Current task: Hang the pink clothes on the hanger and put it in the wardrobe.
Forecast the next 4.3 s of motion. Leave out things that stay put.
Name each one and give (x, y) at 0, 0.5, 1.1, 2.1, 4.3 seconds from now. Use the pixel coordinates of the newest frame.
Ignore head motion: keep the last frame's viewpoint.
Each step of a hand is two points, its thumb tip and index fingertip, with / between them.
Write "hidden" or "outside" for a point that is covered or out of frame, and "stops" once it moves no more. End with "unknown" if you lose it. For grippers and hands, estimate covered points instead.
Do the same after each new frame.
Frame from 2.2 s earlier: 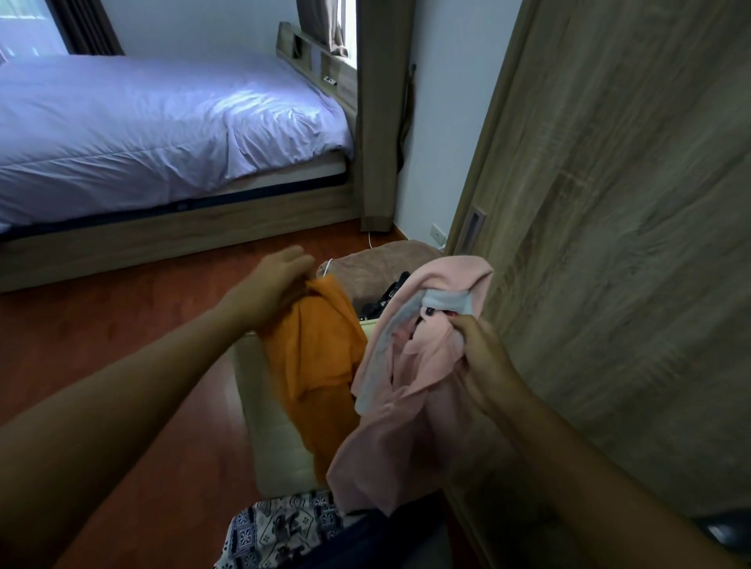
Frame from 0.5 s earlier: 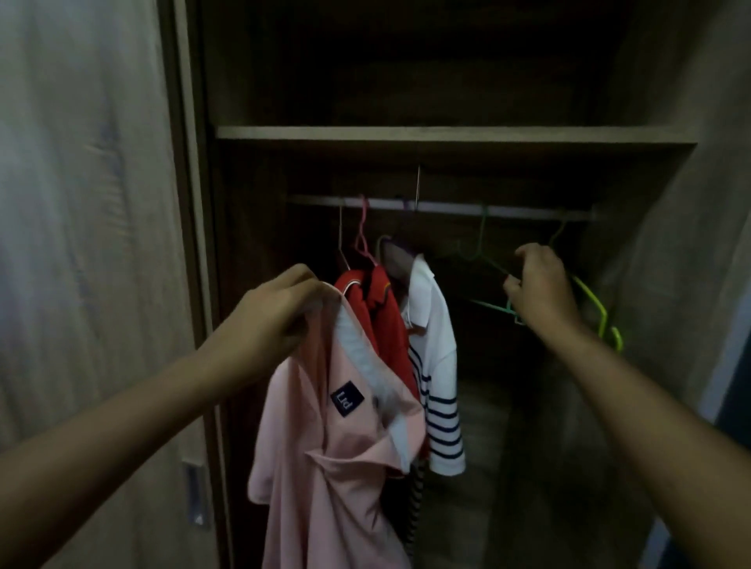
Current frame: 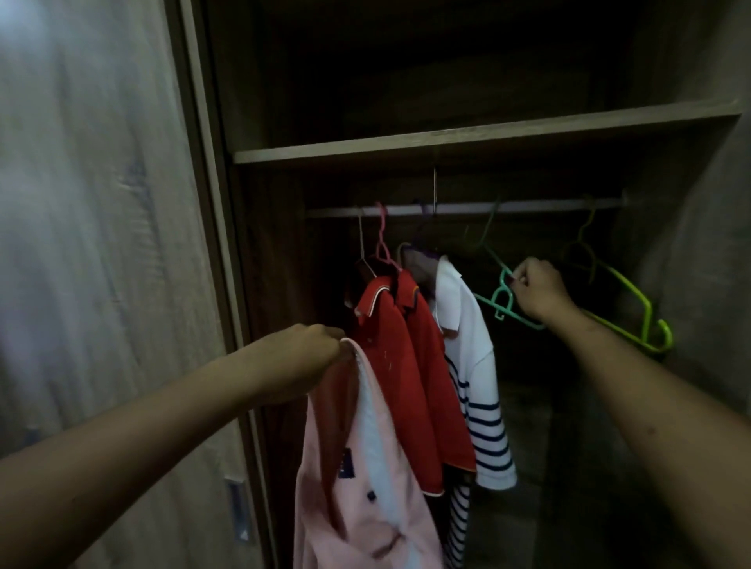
pink polo shirt: (353, 470) (339, 476) (409, 533) outside (657, 466)
mint green plastic hanger: (490, 276) (509, 353) (467, 302) (453, 453) (562, 289)
right hand: (517, 280)/(516, 280) (517, 341)/(534, 320) (512, 319)/(485, 323) (464, 430)/(465, 439) (628, 297)/(633, 303)

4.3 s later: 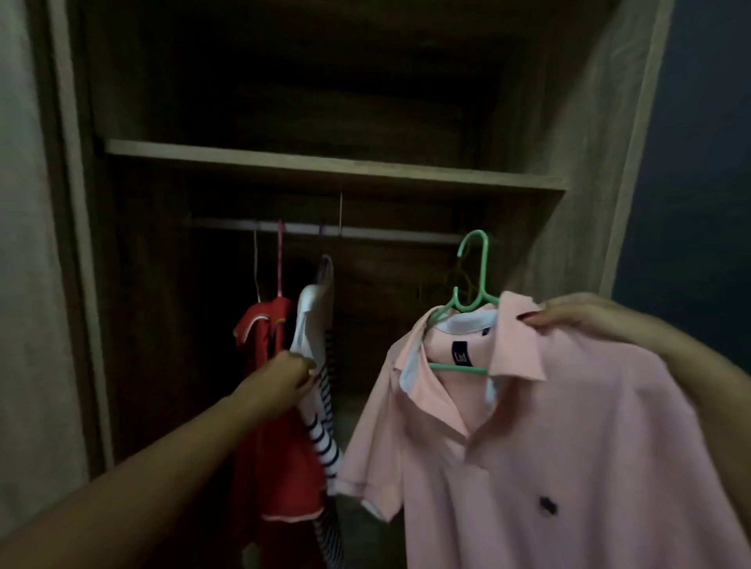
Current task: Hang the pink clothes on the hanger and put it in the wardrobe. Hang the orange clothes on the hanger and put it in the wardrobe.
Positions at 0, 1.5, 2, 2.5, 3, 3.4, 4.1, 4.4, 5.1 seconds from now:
pink polo shirt: (540, 458) hidden hidden hidden hidden hidden (429, 459) stops
orange T-shirt: hidden hidden hidden hidden hidden hidden outside (364, 528) (241, 563)
mint green plastic hanger: (467, 317) hidden hidden hidden hidden hidden (394, 281) stops
lime yellow plastic hanger: (462, 282) (462, 282) (462, 282) (462, 282) (462, 282) (462, 282) (462, 282) (462, 282) (466, 307)
right hand: (514, 324)/(517, 328) outside unknown

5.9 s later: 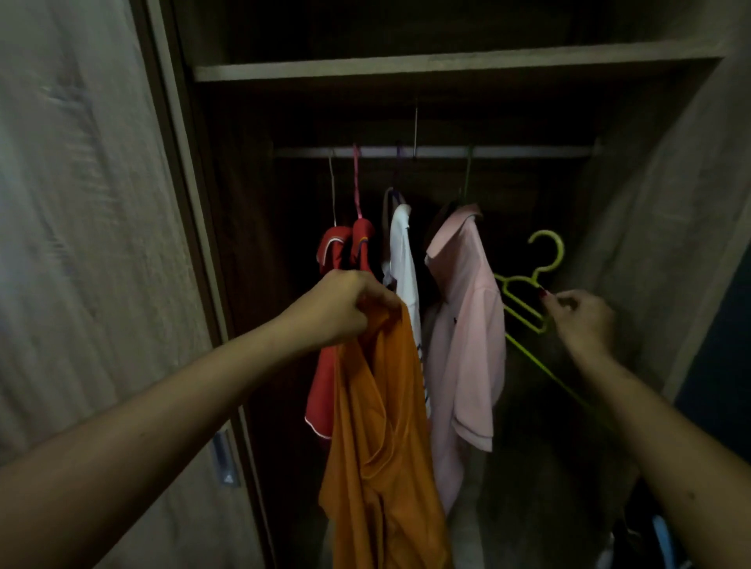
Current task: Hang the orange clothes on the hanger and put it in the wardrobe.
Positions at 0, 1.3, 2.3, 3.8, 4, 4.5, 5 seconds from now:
pink polo shirt: (467, 346) (467, 346) (467, 346) (467, 346) (461, 284) (431, 285) (432, 286)
orange T-shirt: (381, 452) (397, 497) (392, 462) (591, 448) (646, 448) (560, 313) (516, 299)
lime yellow plastic hanger: (528, 311) (482, 305) (452, 354) (615, 314) (655, 318) (551, 193) (528, 182)
left hand: (357, 317)/(401, 299) (337, 340)/(382, 316) (310, 326)/(344, 325) (520, 282)/(536, 269) (460, 279)/(454, 285) (418, 278)/(438, 247) (415, 290)/(436, 252)
right hand: (547, 298)/(552, 306) (504, 330)/(501, 352) (472, 363)/(476, 382) (673, 325)/(659, 336) (714, 330)/(693, 341) (563, 187)/(560, 182) (529, 199)/(527, 193)

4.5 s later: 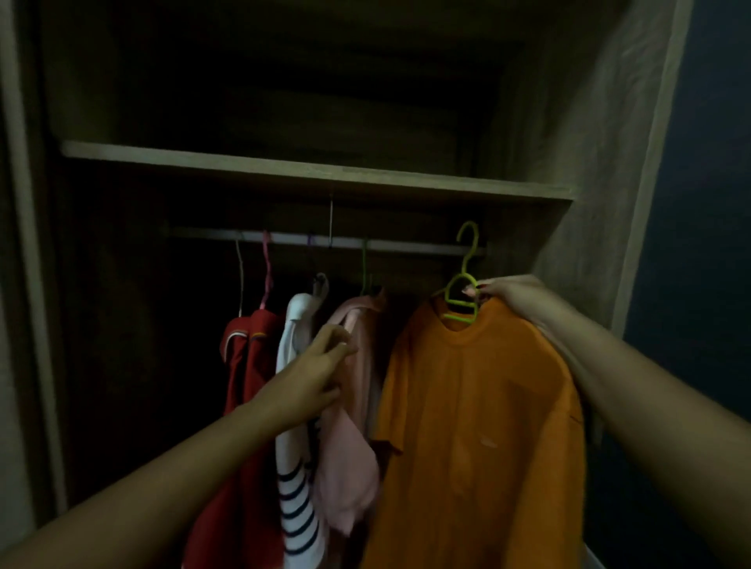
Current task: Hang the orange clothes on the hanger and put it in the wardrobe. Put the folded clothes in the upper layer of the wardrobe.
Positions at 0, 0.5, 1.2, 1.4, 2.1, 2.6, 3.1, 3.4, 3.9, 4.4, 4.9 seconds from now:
pink polo shirt: (350, 422) (350, 413) (376, 454) (364, 488) hidden hidden hidden hidden hidden hidden hidden
orange T-shirt: (487, 446) (438, 410) (512, 464) (512, 464) hidden hidden hidden hidden hidden hidden hidden
lime yellow plastic hanger: (461, 299) (439, 279) (453, 295) (453, 295) hidden hidden hidden hidden hidden hidden hidden
left hand: (335, 380)/(356, 344) (332, 394)/(354, 350) (313, 479)/(332, 438) (255, 548)/(279, 510) unknown
right hand: (470, 292)/(467, 286) (440, 293)/(437, 287) (404, 362)/(391, 346) (335, 406)/(314, 391) outside outside outside outside unknown

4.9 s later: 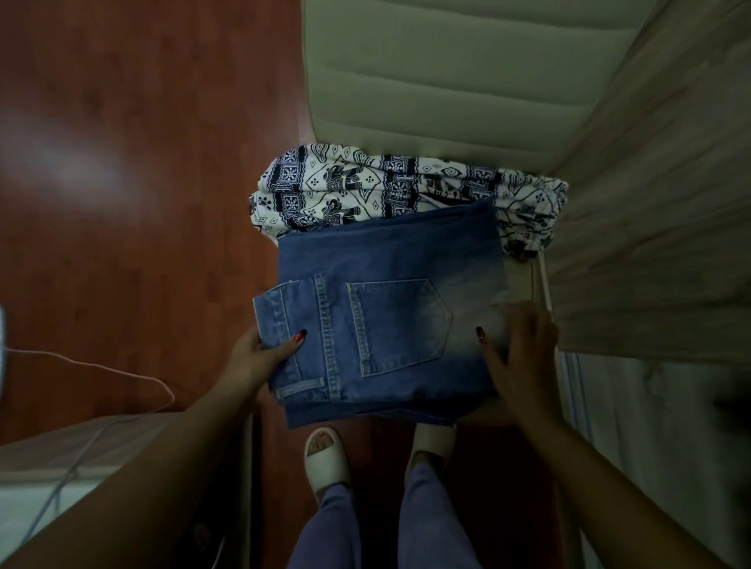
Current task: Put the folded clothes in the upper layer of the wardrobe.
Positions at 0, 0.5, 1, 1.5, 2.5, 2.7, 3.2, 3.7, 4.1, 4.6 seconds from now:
elephant-print shorts: (399, 188) (399, 188) (425, 188) (467, 109) hidden hidden hidden hidden hidden hidden
left hand: (306, 337)/(296, 323) (299, 311)/(275, 305) (349, 327)/(331, 276) (364, 200)/(361, 151) unknown
right hand: (475, 335)/(494, 313) (522, 316)/(525, 320) (531, 234)/(532, 232) (620, 38)/outside unknown

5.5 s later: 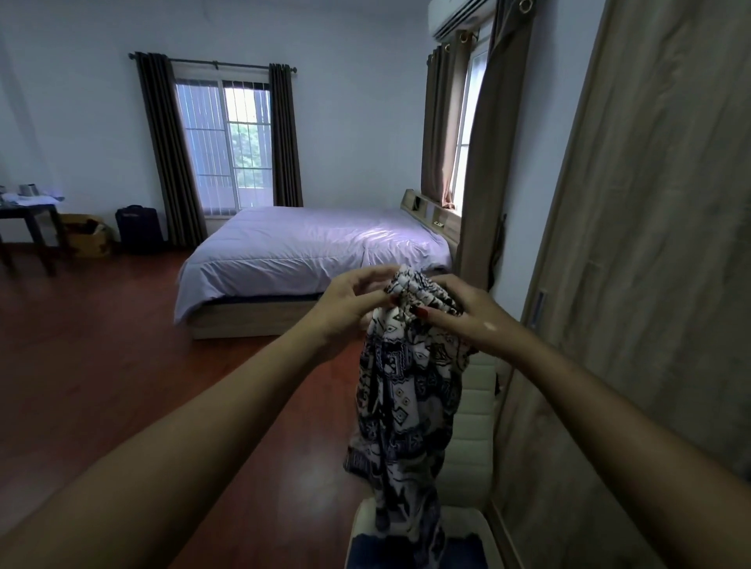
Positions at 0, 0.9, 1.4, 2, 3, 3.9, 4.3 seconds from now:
blue jeans: (393, 554) (393, 554) (393, 554) (393, 554) (393, 554) (393, 554) (465, 563)
elephant-print shorts: (408, 405) (425, 405) outside outside outside outside outside
right hand: (419, 311)/(418, 286) (465, 318)/(468, 326) (540, 535)/(539, 551) (483, 546)/(483, 542) outside outside outside

